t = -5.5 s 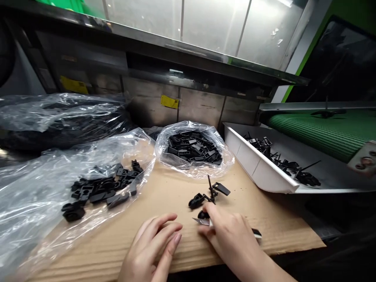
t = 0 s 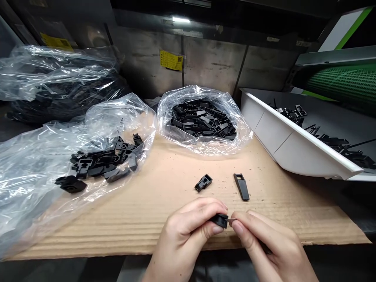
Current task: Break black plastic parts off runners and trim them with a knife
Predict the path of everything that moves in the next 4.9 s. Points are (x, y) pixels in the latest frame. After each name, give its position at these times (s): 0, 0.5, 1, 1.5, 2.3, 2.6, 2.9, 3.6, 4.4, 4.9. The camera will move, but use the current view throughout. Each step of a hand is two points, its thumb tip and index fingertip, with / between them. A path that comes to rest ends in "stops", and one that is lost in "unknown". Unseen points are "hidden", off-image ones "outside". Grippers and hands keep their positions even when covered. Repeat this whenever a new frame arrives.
utility knife: (250, 233) (252, 236) (248, 243) (246, 230) (246, 216) (254, 229) (243, 230) (248, 231) (251, 224) (239, 232)
black plastic buckle body: (219, 220) (221, 222) (224, 228) (219, 218) (223, 225) (223, 226) (224, 231) (225, 235) (222, 226) (221, 226)
left hand: (221, 221)/(236, 218) (223, 223)/(237, 223) (225, 228)/(241, 231) (224, 221)/(235, 217) (228, 228)/(232, 233) (215, 227)/(235, 226) (213, 229)/(235, 226) (212, 229)/(234, 231) (223, 230)/(238, 226) (225, 228)/(237, 232)
right hand: (237, 228)/(226, 231) (241, 229)/(233, 239) (231, 238)/(244, 277) (245, 239)/(229, 217) (246, 223)/(238, 208) (255, 228)/(247, 243) (242, 228)/(245, 253) (245, 228)/(258, 261) (244, 233)/(231, 228) (235, 238)/(224, 221)

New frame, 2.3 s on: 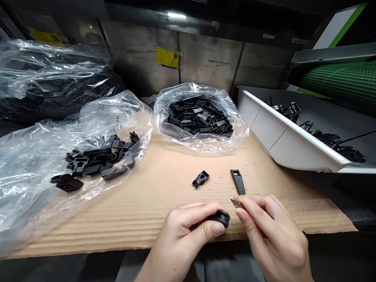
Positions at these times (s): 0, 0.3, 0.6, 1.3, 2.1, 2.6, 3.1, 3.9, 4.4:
utility knife: (242, 209) (249, 221) (239, 222) (244, 223) (246, 217) (235, 224) (234, 220) (254, 225) hidden
black plastic buckle body: (219, 218) (219, 219) (221, 223) (222, 227) (219, 218) stops
left hand: (224, 221)/(228, 225) (212, 220)/(230, 218) (210, 222)/(230, 218) (209, 223)/(230, 223) (220, 223)/(234, 218) (221, 221)/(232, 223) (222, 222)/(234, 226) (221, 227)/(234, 220) (220, 223)/(234, 216)
right hand: (242, 215)/(234, 201) (250, 220)/(242, 234) (238, 220)/(241, 243) (240, 220)/(253, 250) (239, 225)/(227, 221) (231, 230)/(220, 214) (231, 225)/(221, 224) (238, 202)/(241, 223) unknown

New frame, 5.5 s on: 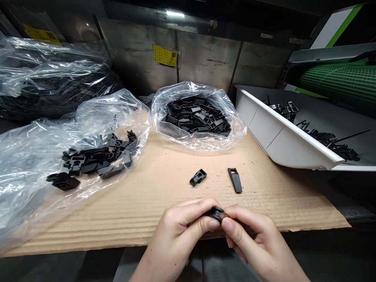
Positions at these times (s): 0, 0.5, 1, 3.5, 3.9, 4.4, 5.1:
utility knife: (244, 226) (248, 222) (258, 229) (235, 217) (227, 218) (226, 218) (219, 222)
black plastic buckle body: (215, 214) (213, 215) (214, 215) (211, 207) (211, 209) (211, 209) (213, 206)
left hand: (219, 218)/(229, 216) (218, 218)/(229, 215) (216, 218)/(227, 215) (211, 209)/(220, 214) (210, 207)/(224, 207) stops
right hand: (223, 218)/(225, 240) (225, 215)/(218, 218) (236, 215)/(228, 213) (232, 223)/(221, 218) (222, 218)/(222, 249) (219, 218)/(219, 245) (214, 222)/(218, 253)

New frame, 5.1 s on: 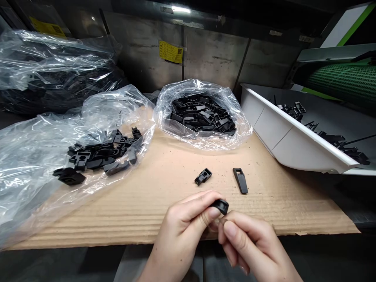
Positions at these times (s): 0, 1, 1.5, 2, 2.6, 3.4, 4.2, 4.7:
utility knife: (226, 223) (220, 228) (256, 224) (255, 209) (239, 220) (247, 243) (255, 254) (258, 268)
black plastic buckle body: (220, 206) (222, 206) (220, 204) (220, 205) (221, 209) (219, 214) (216, 215) (219, 230)
left hand: (220, 207)/(230, 210) (221, 208)/(231, 209) (222, 207)/(232, 202) (218, 204)/(227, 213) (218, 207)/(231, 221) (216, 212)/(233, 212) (216, 221)/(223, 206) (214, 230)/(218, 202)
right hand: (222, 223)/(225, 254) (219, 224)/(225, 256) (234, 217)/(232, 211) (244, 210)/(236, 213) (235, 219)/(223, 224) (230, 208)/(224, 219) (246, 203)/(240, 217) (244, 211)/(235, 217)

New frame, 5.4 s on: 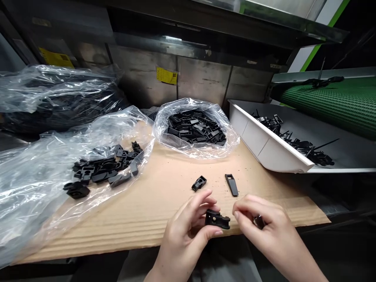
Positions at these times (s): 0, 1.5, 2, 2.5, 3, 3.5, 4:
utility knife: (258, 222) hidden (247, 209) (231, 220) (224, 217) (228, 211) (225, 213)
black plastic buckle body: (217, 219) (190, 199) hidden hidden hidden hidden hidden
black plastic buckle body: (199, 183) (199, 183) (199, 183) (212, 210) (210, 209) (211, 209) (212, 211)
left hand: (214, 226)/(211, 194) (189, 203)/(195, 194) (184, 183)/(180, 175) (213, 215)/(220, 208) (207, 214)/(220, 203) (207, 216)/(218, 199) (207, 216)/(217, 200)

